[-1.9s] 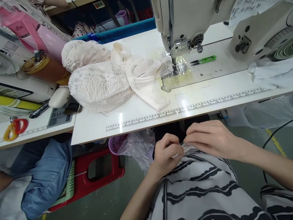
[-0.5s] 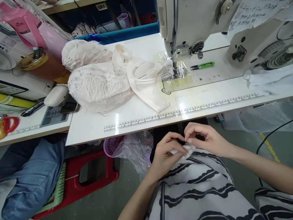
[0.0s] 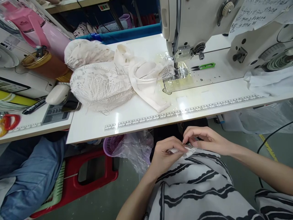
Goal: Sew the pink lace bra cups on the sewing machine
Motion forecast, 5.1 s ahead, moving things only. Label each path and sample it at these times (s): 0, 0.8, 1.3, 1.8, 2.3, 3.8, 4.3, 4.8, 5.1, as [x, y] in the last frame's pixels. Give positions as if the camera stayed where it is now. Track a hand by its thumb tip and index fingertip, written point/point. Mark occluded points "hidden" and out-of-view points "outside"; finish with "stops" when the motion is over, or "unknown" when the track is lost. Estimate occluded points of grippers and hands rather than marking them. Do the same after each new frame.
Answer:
pale pink lace bra cup: [188, 150] [184, 148] [187, 149] [184, 141] [180, 148] [181, 146] [188, 148] [181, 148] [182, 149]
left hand: [187, 150]/[189, 154] [184, 138]/[186, 136] [190, 141]/[190, 133] [186, 140]/[185, 130] [174, 143]/[175, 139] [185, 154]/[187, 157] [182, 143]/[186, 143] [186, 138]/[188, 145] [185, 136]/[190, 145]
right hand: [189, 145]/[184, 146] [231, 125]/[241, 129] [197, 139]/[192, 139] [210, 119]/[210, 121] [194, 138]/[184, 124] [181, 143]/[182, 147] [221, 135]/[218, 137] [194, 140]/[190, 141] [190, 141]/[185, 140]

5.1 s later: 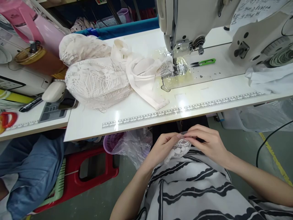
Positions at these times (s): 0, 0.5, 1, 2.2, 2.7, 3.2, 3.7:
pale pink lace bra cup: [180, 147] [181, 145] [177, 141] [188, 144] [194, 142] [193, 146] [194, 152]
left hand: [182, 134]/[188, 143] [181, 131]/[186, 140] [177, 130]/[183, 136] [196, 139]/[191, 143] [191, 146]/[196, 150] [190, 150]/[193, 155] [194, 157]/[196, 162]
right hand: [188, 139]/[183, 138] [191, 134]/[187, 135] [232, 132]/[229, 122] [200, 122]/[198, 126] [206, 138]/[195, 137] [203, 147]/[202, 148] [204, 152]/[192, 153]

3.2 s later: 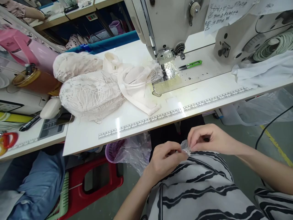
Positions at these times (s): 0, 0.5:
pale pink lace bra cup: [185, 149] [186, 154]
left hand: [182, 153]/[186, 157] [186, 159]/[188, 164]
right hand: [193, 148]/[193, 149] [196, 153]/[184, 155]

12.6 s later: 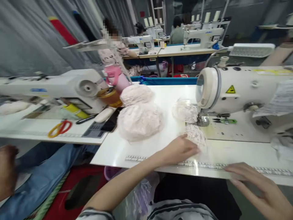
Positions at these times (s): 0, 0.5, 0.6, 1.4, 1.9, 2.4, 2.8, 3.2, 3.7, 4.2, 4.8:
pale pink lace bra cup: [194, 138] [200, 141] [199, 138] [194, 131] [195, 131] [195, 131] [194, 130] [195, 130] [189, 128] [195, 125] [194, 127]
left hand: [201, 150]/[203, 154] [202, 139]/[200, 134] [200, 133]/[200, 128] [197, 129]/[199, 123] [197, 127]/[200, 123] [197, 127]/[200, 122] [197, 126]/[200, 122] [197, 125]/[200, 121] [184, 142]/[187, 138] [188, 124]/[193, 127] [190, 128]/[199, 123]

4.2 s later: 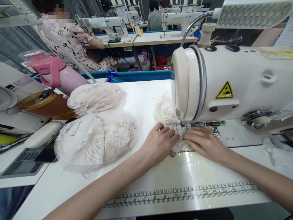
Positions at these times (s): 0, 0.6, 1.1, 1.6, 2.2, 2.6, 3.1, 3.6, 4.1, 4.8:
left hand: [168, 137]/[176, 139] [172, 141]/[183, 132] [170, 145]/[182, 132] [173, 144]/[183, 131] [175, 144]/[185, 132] [171, 143]/[181, 134] [172, 145]/[180, 132] [179, 147]/[182, 132] [180, 147]/[184, 132] [177, 140]/[181, 139]
right hand: [188, 140]/[183, 139] [189, 139]/[182, 140] [190, 139]/[182, 139] [193, 137]/[184, 137] [194, 135]/[188, 133] [190, 138]/[182, 137] [189, 139]/[182, 138] [192, 138]/[185, 136] [192, 136]/[187, 133] [196, 135]/[185, 132]

